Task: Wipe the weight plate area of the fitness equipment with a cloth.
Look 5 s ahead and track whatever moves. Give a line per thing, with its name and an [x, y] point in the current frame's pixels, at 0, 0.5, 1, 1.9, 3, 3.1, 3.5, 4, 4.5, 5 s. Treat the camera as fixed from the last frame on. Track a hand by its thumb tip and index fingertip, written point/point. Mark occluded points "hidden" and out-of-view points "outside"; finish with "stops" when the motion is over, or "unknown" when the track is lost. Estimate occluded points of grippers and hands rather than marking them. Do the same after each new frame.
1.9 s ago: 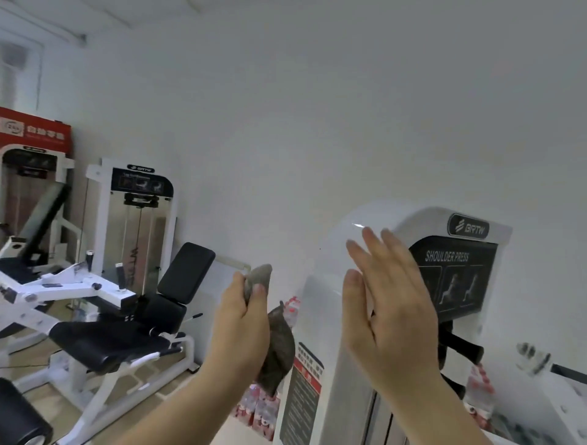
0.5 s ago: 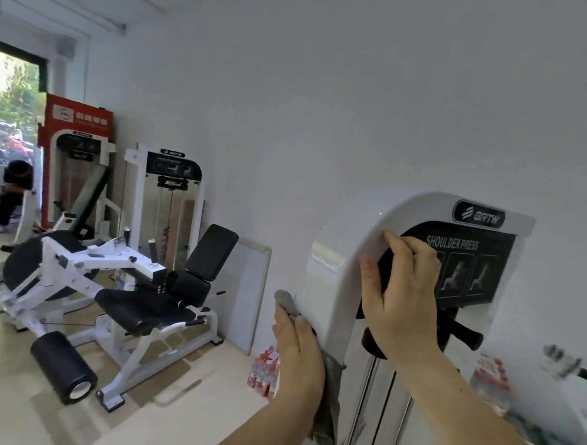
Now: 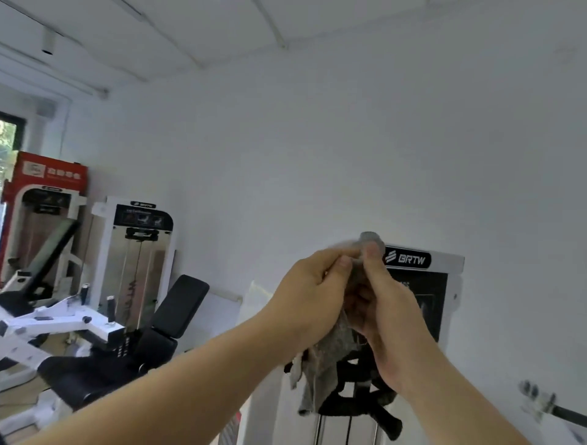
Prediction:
grey cleaning cloth: [330, 347] [353, 312] [376, 306] [371, 270] [436, 299] [446, 301] [454, 307] [385, 280] [326, 254] [427, 284]
left hand: [347, 258]/[373, 253] [364, 262]/[379, 261] [361, 247]/[353, 252] [293, 242]/[298, 229] [402, 251]/[401, 244] [431, 254]/[439, 248] [444, 258]/[459, 246] [324, 205]/[341, 193] [268, 226]/[285, 223] [405, 225]/[396, 219]
right hand: [363, 253]/[331, 265] [397, 281]/[402, 278] [403, 253]/[389, 240] [314, 266]/[317, 234] [418, 258]/[432, 239] [432, 261]/[443, 243] [456, 268]/[465, 251] [340, 219]/[340, 243] [254, 272]/[254, 278] [391, 232]/[387, 252]

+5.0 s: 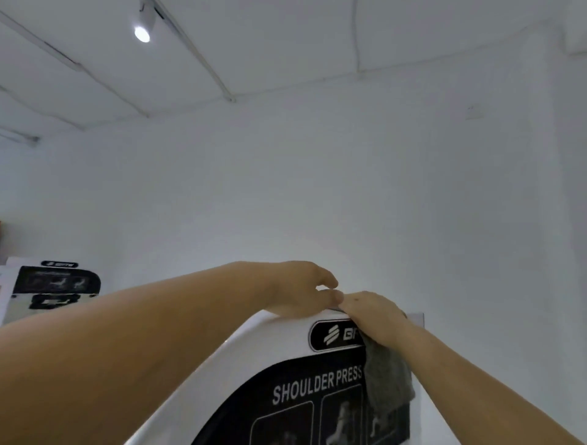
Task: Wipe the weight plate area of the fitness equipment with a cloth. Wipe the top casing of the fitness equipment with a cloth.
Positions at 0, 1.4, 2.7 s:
grey cleaning cloth: [385, 367] [199, 414] outside
left hand: [346, 291]/[337, 280] [150, 329]/[188, 333] outside
right hand: [333, 296]/[333, 322] [155, 238]/[203, 249] outside

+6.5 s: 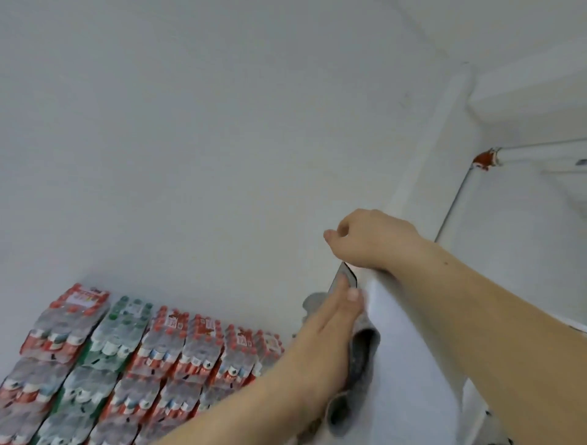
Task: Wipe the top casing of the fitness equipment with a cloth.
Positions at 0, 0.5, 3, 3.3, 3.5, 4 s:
grey cleaning cloth: [356, 353] [383, 272] hidden [342, 301] [331, 282] [332, 275]
left hand: [363, 291]/[347, 265] [405, 239]/[410, 249] unknown
right hand: [327, 232]/[341, 249] [373, 222]/[382, 241] [345, 243]/[353, 250] [335, 241]/[352, 242] [324, 241]/[336, 247] [340, 243]/[347, 246]

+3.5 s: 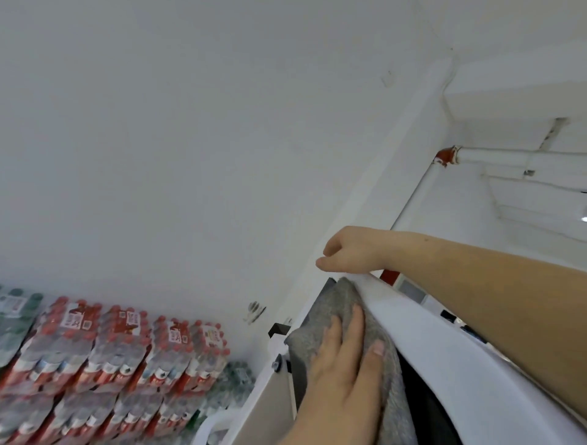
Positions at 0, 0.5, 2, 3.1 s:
grey cleaning cloth: [349, 353] [330, 315] outside outside
left hand: [380, 345]/[363, 300] [347, 293]/[341, 265] outside outside/[250, 417]
right hand: [318, 259]/[331, 266] [332, 256]/[338, 258] [256, 339]/[294, 313] [265, 358]/[280, 345]

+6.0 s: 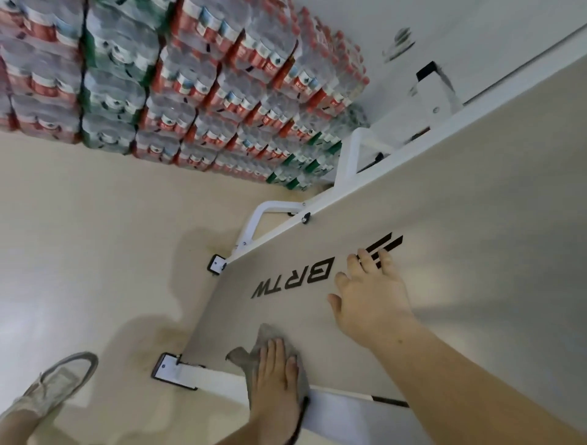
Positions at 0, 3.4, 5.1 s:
grey cleaning cloth: [273, 369] hidden [239, 247]
right hand: [331, 289]/[342, 266] [382, 162]/[393, 153] [251, 248]/[265, 240]

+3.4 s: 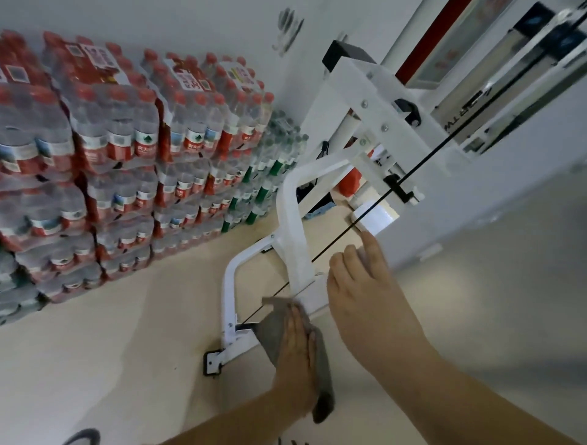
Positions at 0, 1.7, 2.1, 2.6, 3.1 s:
grey cleaning cloth: hidden [222, 357] [218, 354] [216, 369] [221, 397]
right hand: [337, 295]/[345, 264] [234, 371]/[246, 352] [231, 367]/[243, 348] [229, 368]/[242, 347] [220, 371]/[238, 350]

